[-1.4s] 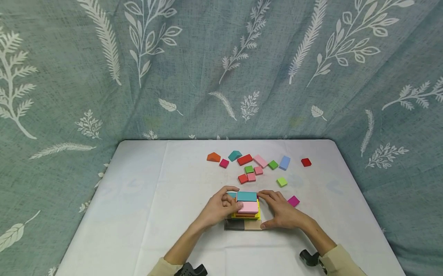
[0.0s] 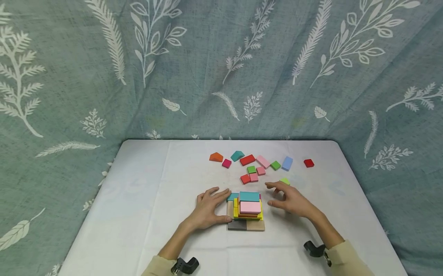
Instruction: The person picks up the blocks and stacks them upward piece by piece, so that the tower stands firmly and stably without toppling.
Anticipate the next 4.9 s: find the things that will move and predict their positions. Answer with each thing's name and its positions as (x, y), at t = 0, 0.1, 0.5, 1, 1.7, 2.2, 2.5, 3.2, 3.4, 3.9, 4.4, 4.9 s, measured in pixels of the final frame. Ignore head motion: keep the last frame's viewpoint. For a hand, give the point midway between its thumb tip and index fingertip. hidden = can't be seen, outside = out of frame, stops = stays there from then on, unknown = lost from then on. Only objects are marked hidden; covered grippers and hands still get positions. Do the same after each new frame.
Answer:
light blue rectangular block: (287, 163) (287, 163) (287, 163) (287, 165) (260, 181) (254, 193) (251, 194) stops
light pink rectangular block: (263, 162) (263, 162) (263, 162) (263, 162) (263, 162) (263, 162) (263, 162) (263, 162) (263, 162) (262, 161) (263, 161) (265, 180)
right hand: (258, 192) (264, 182) (281, 159) (282, 161) (257, 179) (250, 190) (247, 192) (250, 182) (255, 171) (257, 163) (257, 161) (260, 178)

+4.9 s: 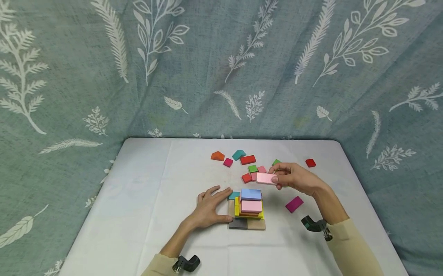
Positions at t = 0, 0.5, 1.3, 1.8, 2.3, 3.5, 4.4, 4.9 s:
light pink rectangular block: (267, 179) (263, 205) (252, 203) stops
pink square block: (262, 169) (262, 169) (262, 169) (262, 169) (262, 169) (262, 169) (259, 172) (258, 190)
right hand: (261, 177) (261, 199) (251, 198) (252, 197) (255, 197) (254, 181) (250, 174) (248, 192)

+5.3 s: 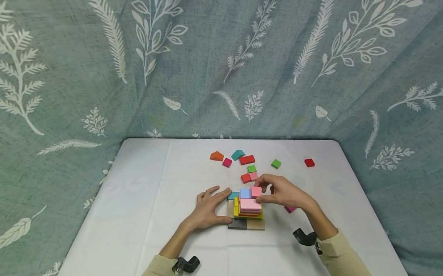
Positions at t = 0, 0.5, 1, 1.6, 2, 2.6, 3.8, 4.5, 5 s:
pink square block: (253, 176) (253, 176) (253, 176) (256, 178) (251, 173) (245, 189) stops
right hand: (247, 194) (249, 182) (245, 178) (246, 177) (241, 175) (234, 192) (235, 191) (247, 169) (247, 172)

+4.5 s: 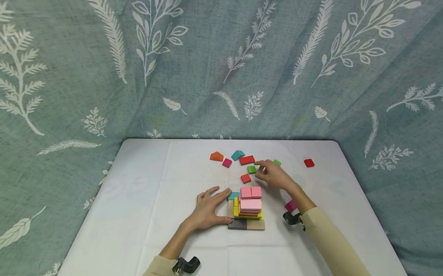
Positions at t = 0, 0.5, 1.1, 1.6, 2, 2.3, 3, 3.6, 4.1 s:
green square block: (251, 169) (253, 171) (263, 181) (264, 204) (261, 201) (259, 201) stops
right hand: (246, 169) (247, 172) (257, 184) (259, 204) (257, 204) (256, 204) (252, 202) (246, 198) (261, 175)

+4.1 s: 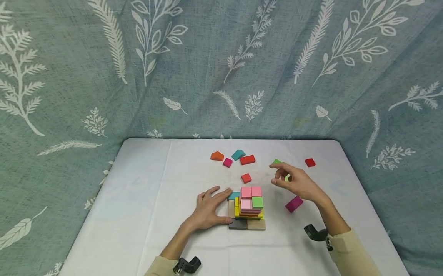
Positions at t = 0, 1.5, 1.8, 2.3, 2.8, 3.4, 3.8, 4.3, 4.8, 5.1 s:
green square block: (276, 162) (249, 197) (248, 200) stops
red square block: (246, 178) (246, 178) (246, 178) (246, 178) (246, 178) (246, 178) (246, 178) (246, 178) (248, 176) (254, 169)
right hand: (261, 175) (238, 197) (236, 201) (235, 203) (238, 195) (250, 176) (246, 173) (240, 179) (241, 177) (247, 172)

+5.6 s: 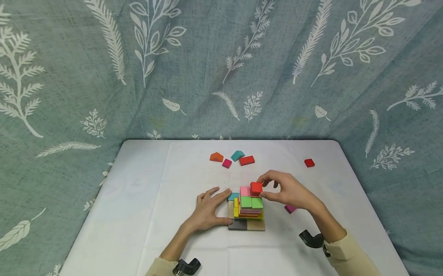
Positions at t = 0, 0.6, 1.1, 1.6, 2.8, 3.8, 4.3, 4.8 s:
lime green square block: (285, 182) (285, 182) (285, 182) (285, 182) (244, 189) stops
right hand: (251, 190) (251, 191) (271, 179) (277, 183) (235, 191) (243, 189) (248, 185) (290, 162)

